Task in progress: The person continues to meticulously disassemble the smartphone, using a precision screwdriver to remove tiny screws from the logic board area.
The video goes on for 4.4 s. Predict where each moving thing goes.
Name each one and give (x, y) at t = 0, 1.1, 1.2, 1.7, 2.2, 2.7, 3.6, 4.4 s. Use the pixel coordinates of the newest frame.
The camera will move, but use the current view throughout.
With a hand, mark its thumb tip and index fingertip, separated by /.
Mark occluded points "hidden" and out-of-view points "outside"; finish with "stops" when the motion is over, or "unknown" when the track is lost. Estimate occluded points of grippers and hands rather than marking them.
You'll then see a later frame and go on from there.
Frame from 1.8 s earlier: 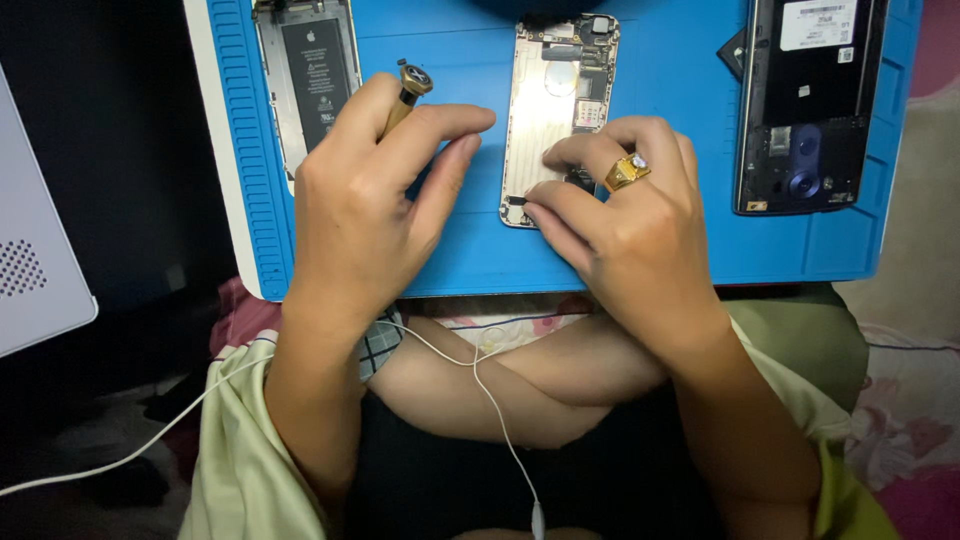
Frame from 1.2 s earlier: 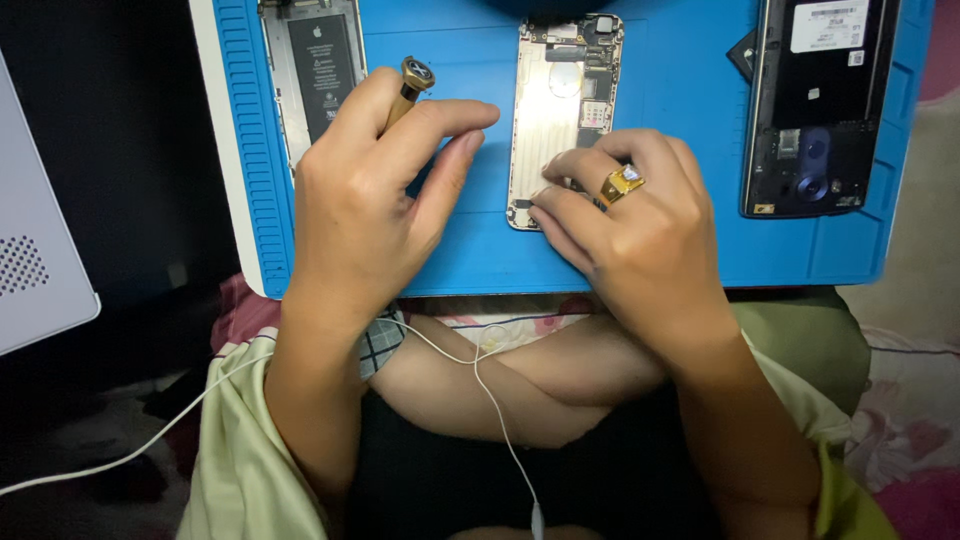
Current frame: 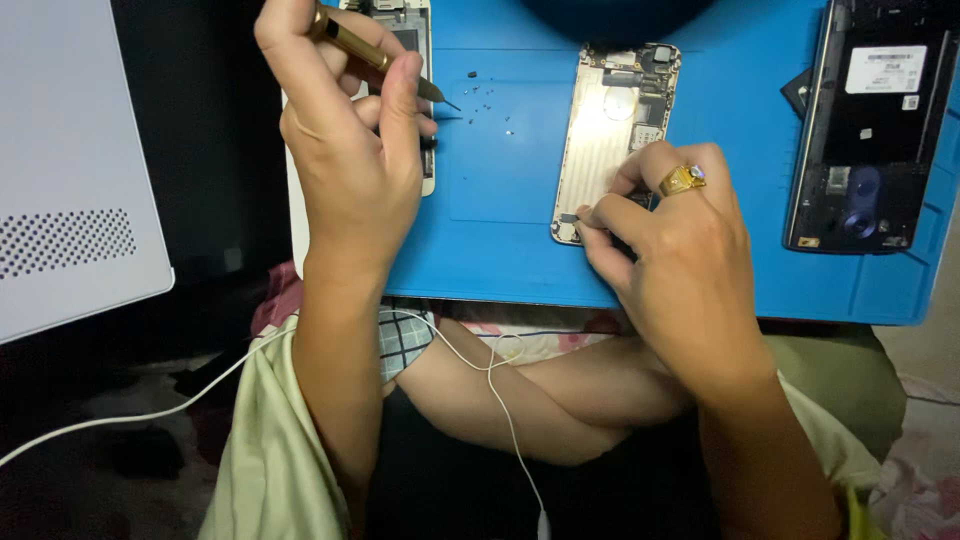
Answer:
gold precision screwdriver: (375, 57) (410, 85) (412, 84) (438, 108) (492, 137) (496, 137) (499, 139) (506, 153)
left hand: (396, 49)/outside (428, 85)/(403, 5) (431, 84)/(407, 6) (455, 95)/(411, 18) (517, 121)/(460, 37) (521, 123)/(462, 41) (518, 124)/(473, 41) (520, 145)/(492, 60)
right hand: (585, 209)/(609, 237) (581, 221)/(594, 219) (584, 220)/(601, 223) (576, 223)/(587, 213) (556, 200)/(573, 196) (560, 194)/(588, 209) (564, 192)/(592, 209) (577, 200)/(583, 212)

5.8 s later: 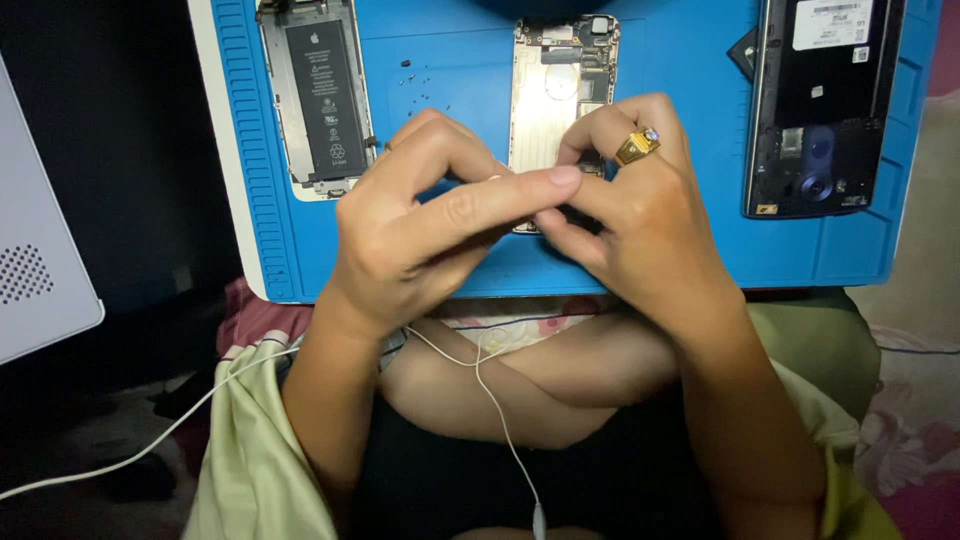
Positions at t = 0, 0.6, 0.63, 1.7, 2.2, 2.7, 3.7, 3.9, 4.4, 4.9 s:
gold precision screwdriver: (497, 183) hidden hidden hidden (498, 191) (318, 55) (455, 124) (459, 125) stops
left hand: (524, 186)/(558, 169) (510, 178)/(552, 157) (520, 185)/(556, 158) (527, 186)/(550, 157) (505, 193)/(537, 141) (330, 53)/outside (475, 132)/(377, 22) (480, 135)/(386, 26) stops
right hand: (530, 193)/(560, 192) (521, 189)/(553, 186) (521, 191)/(556, 187) (527, 187)/(559, 194) (522, 189)/(541, 195) (537, 176)/(544, 193) (519, 187)/(548, 183) (525, 178)/(555, 193) stops

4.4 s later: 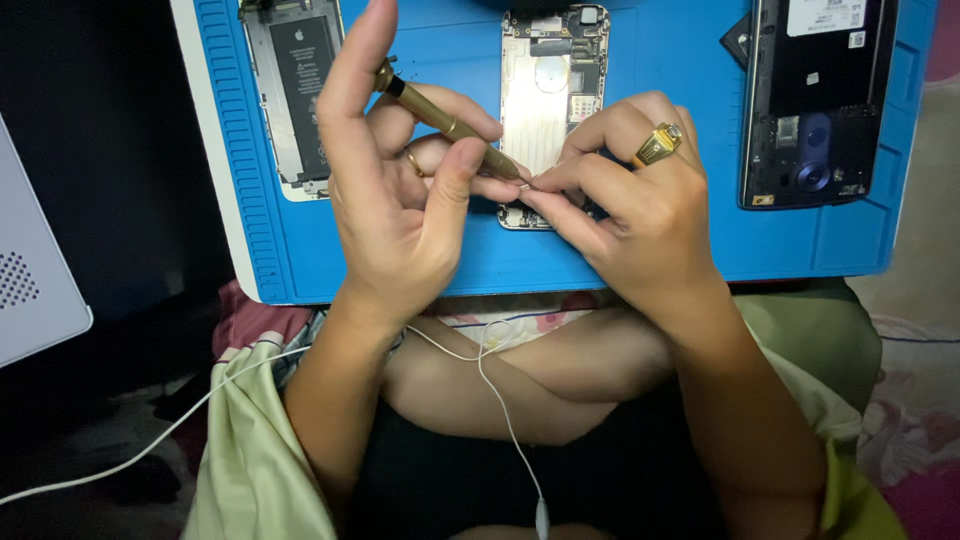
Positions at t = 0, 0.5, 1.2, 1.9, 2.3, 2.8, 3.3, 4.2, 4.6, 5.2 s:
gold precision screwdriver: (449, 126) (448, 128) (444, 127) (443, 126) (443, 127) (444, 126) (443, 127) (519, 174) hidden hidden
left hand: (470, 135)/(376, 25) (469, 136)/(374, 24) (464, 135)/(368, 26) (465, 136)/(366, 25) (466, 135)/(367, 24) (469, 135)/(369, 23) (464, 134)/(361, 27) (541, 193)/(513, 142) (542, 210)/(590, 192) (545, 198)/(577, 186)
right hand: (518, 174)/(549, 192) (517, 176)/(548, 194) (518, 175)/(543, 193) (514, 181)/(540, 194) (515, 181)/(541, 194) (517, 180)/(543, 193) (516, 178)/(551, 187) (547, 143)/(571, 165) (553, 146)/(564, 162) (559, 141)/(564, 157)

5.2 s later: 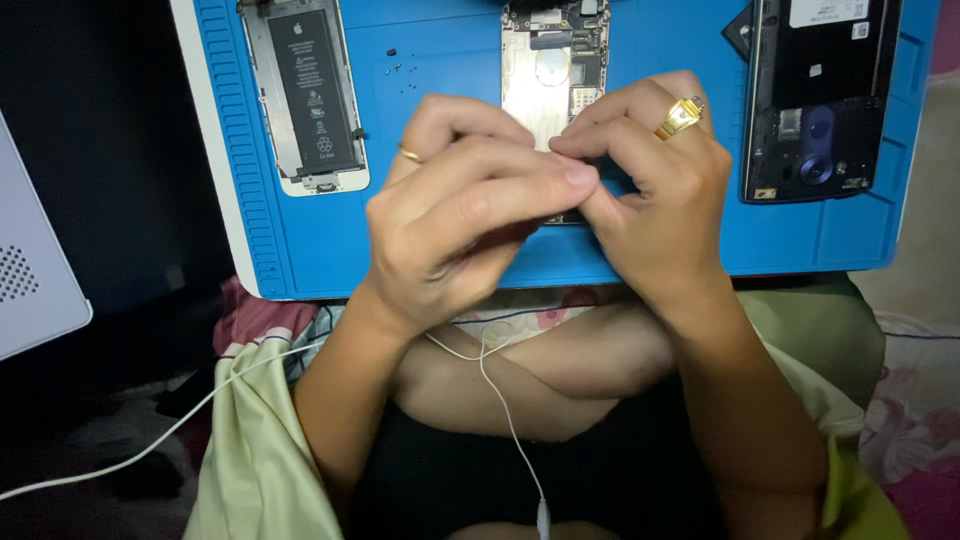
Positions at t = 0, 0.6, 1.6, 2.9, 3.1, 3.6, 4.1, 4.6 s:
gold precision screwdriver: hidden hidden (490, 158) (305, 37) (318, 42) (338, 48) (379, 86) (405, 97)
left hand: (544, 189)/(577, 177) (552, 196)/(582, 179) (530, 185)/(489, 113) (318, 29)/outside (339, 40)/outside (354, 43)/outside (402, 77)/(276, 6) (426, 97)/(305, 15)
right hand: (559, 134)/(565, 150) (553, 138)/(564, 152) (537, 142)/(547, 149) (505, 151)/(496, 159) (539, 133)/(530, 140) (565, 124)/(558, 127) (513, 144)/(517, 124) (501, 147)/(521, 141)

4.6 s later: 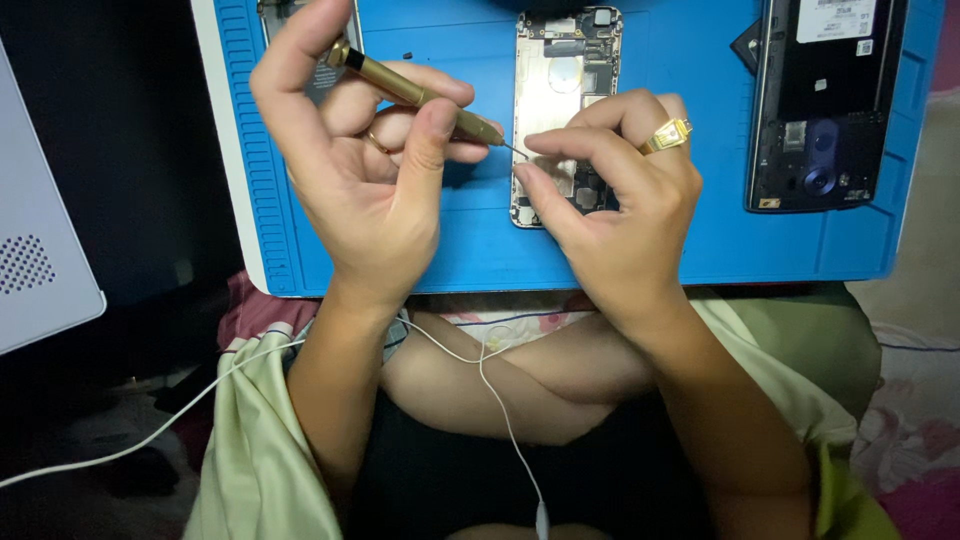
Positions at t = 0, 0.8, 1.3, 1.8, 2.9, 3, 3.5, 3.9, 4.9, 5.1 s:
gold precision screwdriver: (425, 100) (429, 103) (452, 131) (529, 186) (516, 173) (517, 173) (516, 170) (517, 171) (546, 192) (553, 197)
left hand: (445, 102)/(332, 19) (454, 100)/(343, 21) (496, 151)/(388, 66) (549, 204)/(515, 161) (533, 204)/(496, 134) (536, 202)/(496, 135) (533, 200)/(489, 133) (535, 200)/(492, 135) (553, 201)/(530, 179) (554, 220)/(569, 204)
right hand: (515, 153)/(535, 147) (520, 147)/(541, 163) (570, 147)/(574, 138) (554, 214)/(565, 189) (534, 209)/(554, 202) (535, 208)/(556, 204) (536, 204)/(557, 206) (538, 216)/(552, 194) (539, 211)/(563, 190) (545, 203)/(562, 194)

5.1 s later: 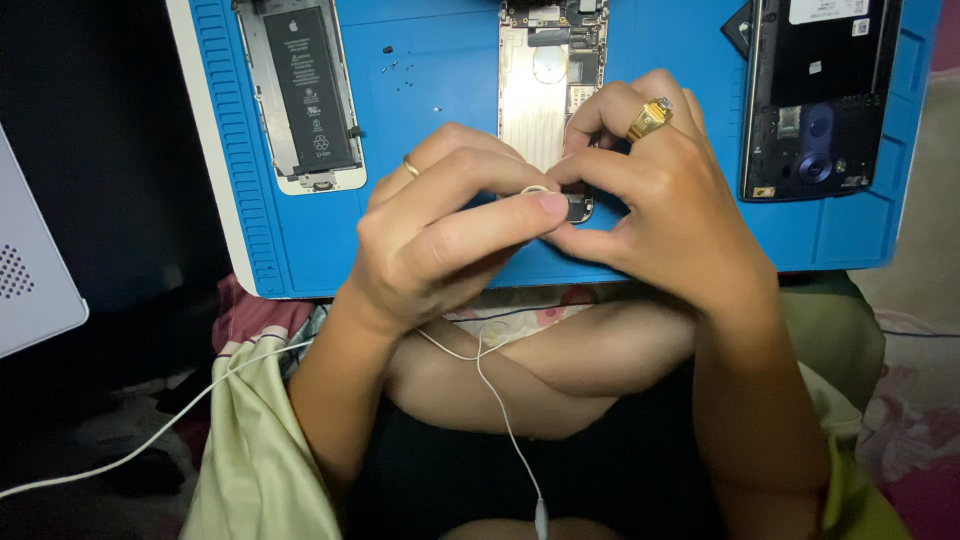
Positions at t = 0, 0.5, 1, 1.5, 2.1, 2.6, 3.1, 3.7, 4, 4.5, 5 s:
gold precision screwdriver: (534, 192) (549, 196) (537, 199) (532, 204) hidden hidden hidden (277, 25) (275, 25) (275, 27) (381, 96)
left hand: (536, 215)/(550, 198) (534, 217)/(566, 206) (539, 211)/(550, 211) (559, 241)/(544, 215) (564, 231)/(553, 210) (553, 211)/(565, 212) (546, 216)/(581, 186) (295, 18)/outside (289, 16)/outside (296, 18)/outside (412, 84)/(284, 28)
right hand: (534, 197)/(550, 188) (534, 197)/(554, 189) (535, 195)/(548, 187) (518, 215)/(546, 186) (516, 221)/(574, 192) (539, 193)/(561, 191) (530, 203)/(568, 181) (530, 218)/(546, 187) (531, 203)/(552, 180) (551, 146)/(550, 158) (526, 159)/(542, 133)

